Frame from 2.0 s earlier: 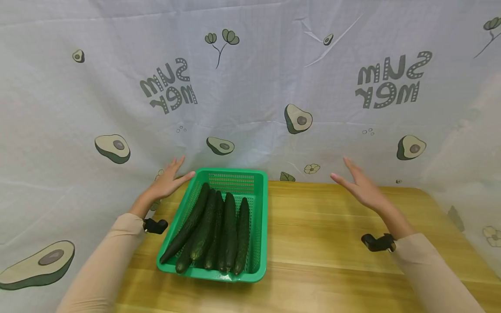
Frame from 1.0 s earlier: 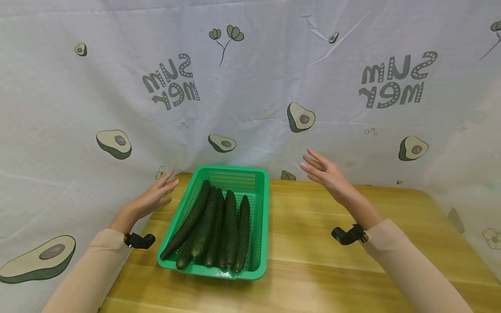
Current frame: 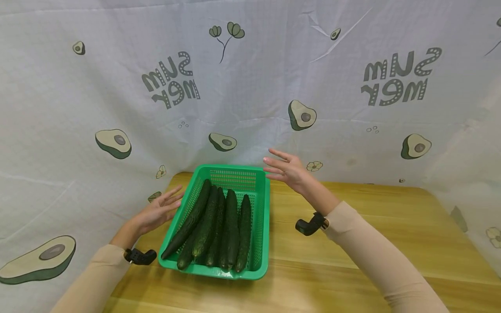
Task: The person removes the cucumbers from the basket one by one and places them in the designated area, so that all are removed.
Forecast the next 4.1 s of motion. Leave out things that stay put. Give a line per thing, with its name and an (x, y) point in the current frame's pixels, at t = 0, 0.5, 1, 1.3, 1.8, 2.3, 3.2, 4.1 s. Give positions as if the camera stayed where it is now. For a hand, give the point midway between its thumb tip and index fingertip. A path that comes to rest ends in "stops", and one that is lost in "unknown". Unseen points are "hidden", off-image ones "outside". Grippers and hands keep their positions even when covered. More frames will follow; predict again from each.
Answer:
slender dark green cucumber: (233, 229) (233, 229) (233, 229) (233, 229) (233, 229) (233, 229) (232, 229) (236, 213)
right hand: (277, 154) (257, 165) (248, 177) (245, 184) (244, 196) (244, 200) (242, 208) (246, 191)

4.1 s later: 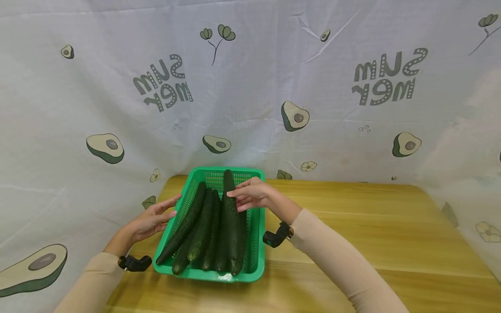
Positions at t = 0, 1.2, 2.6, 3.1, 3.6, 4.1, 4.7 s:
slender dark green cucumber: (231, 215) (285, 199) (285, 221) (282, 226) (284, 229) stops
right hand: (240, 192) (295, 179) (296, 203) (293, 208) (293, 210) stops

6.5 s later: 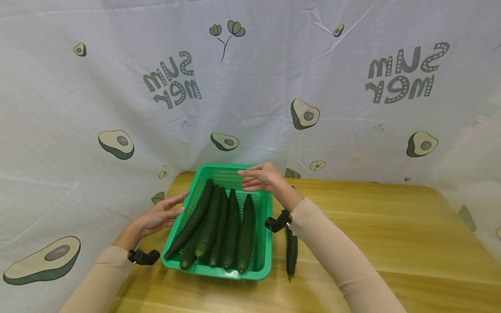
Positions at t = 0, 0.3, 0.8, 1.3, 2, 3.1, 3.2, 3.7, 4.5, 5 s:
green cucumber with pale tip: (211, 221) (211, 221) (211, 221) (211, 221) (211, 221) (212, 220) (212, 219) (214, 214) (230, 201) (257, 196)
right hand: (249, 172) (238, 181) (228, 194) (228, 202) (225, 208) (227, 206) (227, 206) (229, 201) (246, 185) (273, 182)

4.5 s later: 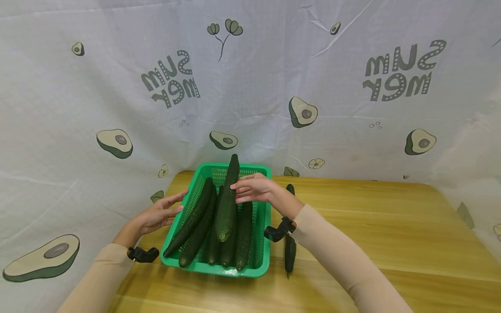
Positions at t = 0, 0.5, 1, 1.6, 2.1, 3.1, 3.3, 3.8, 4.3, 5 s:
green cucumber with pale tip: (229, 199) (255, 194) (281, 200) (300, 213) (305, 223) (303, 227) stops
right hand: (244, 184) (271, 181) (297, 188) (313, 200) (319, 209) (315, 215) (316, 215) (315, 196) (291, 189) (260, 202)

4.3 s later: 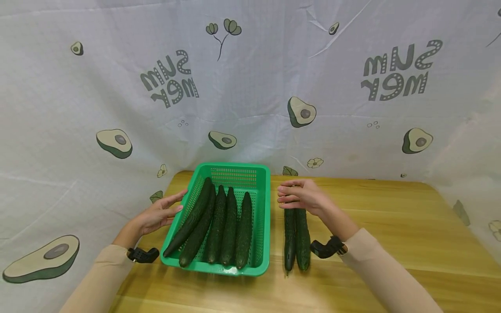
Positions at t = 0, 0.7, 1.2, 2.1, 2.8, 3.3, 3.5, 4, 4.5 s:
bumpy dark green cucumber: (245, 230) (245, 230) (245, 230) (243, 230) (242, 229) (240, 225) (241, 223) (249, 215) (266, 207)
right hand: (290, 188) (260, 201) (253, 210) (249, 221) (249, 220) (249, 214) (249, 212) (258, 205) (276, 200)

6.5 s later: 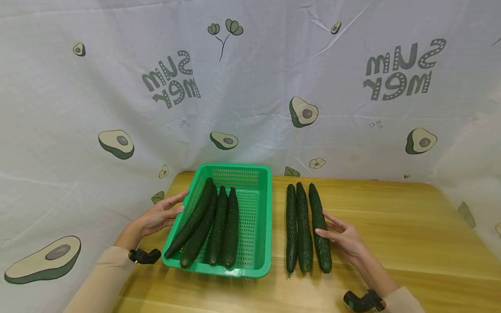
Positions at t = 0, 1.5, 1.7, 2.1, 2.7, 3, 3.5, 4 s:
right hand: (330, 223) (329, 225) (329, 224) (332, 214) (312, 183) (296, 174) (266, 165) (247, 174)

